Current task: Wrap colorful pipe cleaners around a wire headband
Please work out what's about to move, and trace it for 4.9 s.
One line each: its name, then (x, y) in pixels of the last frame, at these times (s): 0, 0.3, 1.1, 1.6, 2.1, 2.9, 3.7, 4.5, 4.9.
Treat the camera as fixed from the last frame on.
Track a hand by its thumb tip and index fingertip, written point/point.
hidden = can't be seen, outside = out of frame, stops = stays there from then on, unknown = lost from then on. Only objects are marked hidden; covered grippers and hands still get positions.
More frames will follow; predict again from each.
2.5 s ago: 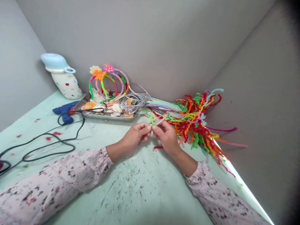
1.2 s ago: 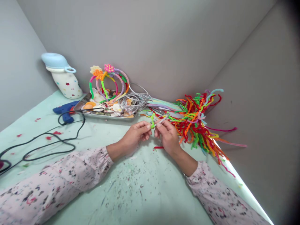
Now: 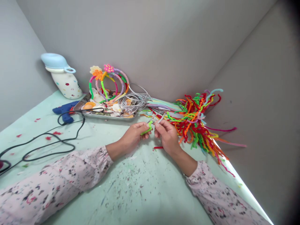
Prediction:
gray wire headband: (160, 121) (159, 121) (159, 121) (160, 122) (160, 121) (154, 115) (155, 118) stops
lime green pipe cleaner: (148, 129) (150, 130) (159, 132) (161, 135) (161, 135) (157, 126) (154, 126) stops
left hand: (151, 126)/(151, 131) (152, 126)/(151, 132) (153, 126)/(151, 134) (155, 128)/(153, 136) (154, 129)/(152, 135) (147, 121)/(147, 127) (148, 122)/(150, 128) (152, 126)/(151, 127) (152, 128)/(150, 127)
right hand: (156, 124)/(156, 128) (156, 123)/(157, 128) (155, 123)/(157, 128) (160, 123)/(157, 126) (158, 123)/(159, 128) (165, 117)/(156, 120) (153, 125)/(153, 125) stops

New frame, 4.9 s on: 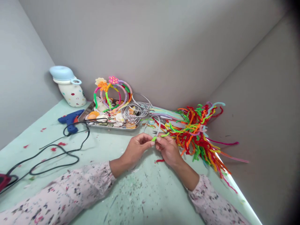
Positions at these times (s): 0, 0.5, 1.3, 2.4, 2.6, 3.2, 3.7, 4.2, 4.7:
left hand: (155, 143)/(153, 141) (155, 143)/(153, 142) (156, 146)/(157, 146) (154, 142)/(152, 142) (154, 142)/(152, 143) (156, 144)/(154, 144) stops

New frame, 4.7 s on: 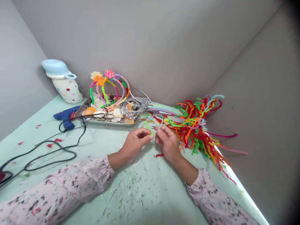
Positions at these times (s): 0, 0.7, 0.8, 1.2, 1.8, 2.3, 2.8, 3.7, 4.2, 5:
lime green pipe cleaner: (150, 131) (151, 131) (148, 134) (149, 134) (149, 134) (153, 133) (150, 136) (158, 142) (157, 141) (157, 138)
left hand: (154, 137)/(153, 137) (153, 136)/(151, 135) (154, 137)/(151, 134) (153, 136)/(151, 135) (153, 136)/(151, 134) (152, 135)/(153, 135) (150, 130)/(150, 138) (154, 135)/(152, 140) (151, 134)/(151, 139) (150, 134)/(151, 136)

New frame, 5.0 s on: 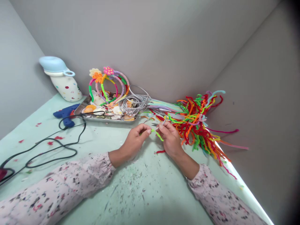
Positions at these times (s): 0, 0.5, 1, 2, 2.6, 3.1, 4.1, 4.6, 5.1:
lime green pipe cleaner: (157, 134) (152, 130) (152, 130) (152, 128) (153, 126) (154, 128) stops
right hand: (160, 126)/(159, 127) (155, 132)/(153, 129) (155, 131)/(154, 129) (155, 131)/(153, 133) (154, 132)/(155, 135) (159, 126)/(156, 131) (157, 127)/(154, 129) (157, 127)/(153, 127) (160, 125)/(158, 127)

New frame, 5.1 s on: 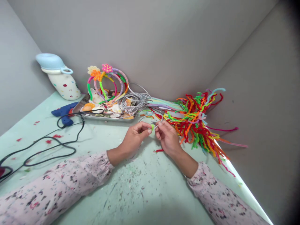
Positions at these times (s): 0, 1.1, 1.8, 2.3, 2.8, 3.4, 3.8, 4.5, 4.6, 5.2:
lime green pipe cleaner: (152, 128) (153, 133) (154, 135) (154, 133) (151, 129) (151, 128) (151, 127) (150, 126) (150, 124) (152, 126)
left hand: (152, 131)/(152, 129) (153, 128)/(151, 136) (152, 130)/(151, 135) (150, 130)/(151, 133) (149, 129)/(150, 131) (149, 129)/(149, 132) (149, 128)/(149, 132) (150, 126)/(149, 131) (149, 125)/(148, 130) (151, 128)/(151, 130)
right hand: (159, 123)/(157, 125) (157, 125)/(156, 130) (157, 125)/(156, 129) (159, 124)/(157, 127) (154, 129)/(153, 128) (153, 130)/(153, 129) (153, 129)/(152, 127) (156, 127)/(156, 125) (160, 125)/(159, 125) (154, 128)/(154, 131)

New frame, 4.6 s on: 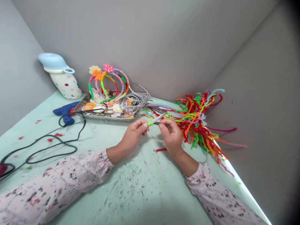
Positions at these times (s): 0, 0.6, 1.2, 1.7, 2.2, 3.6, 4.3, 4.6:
lime green pipe cleaner: (150, 124) (152, 125) (153, 126) (153, 127) (153, 127) (148, 131) (154, 132) (155, 133)
left hand: (149, 124)/(148, 129) (151, 128)/(151, 129) (152, 129)/(151, 132) (152, 130)/(151, 132) (152, 129)/(152, 130) (151, 128)/(149, 134) (154, 130)/(152, 136) (153, 129)/(152, 135)
right hand: (160, 125)/(160, 125) (154, 128)/(154, 130) (154, 128)/(155, 131) (156, 127)/(155, 128) (160, 123)/(155, 125) (157, 125)/(157, 132) stops

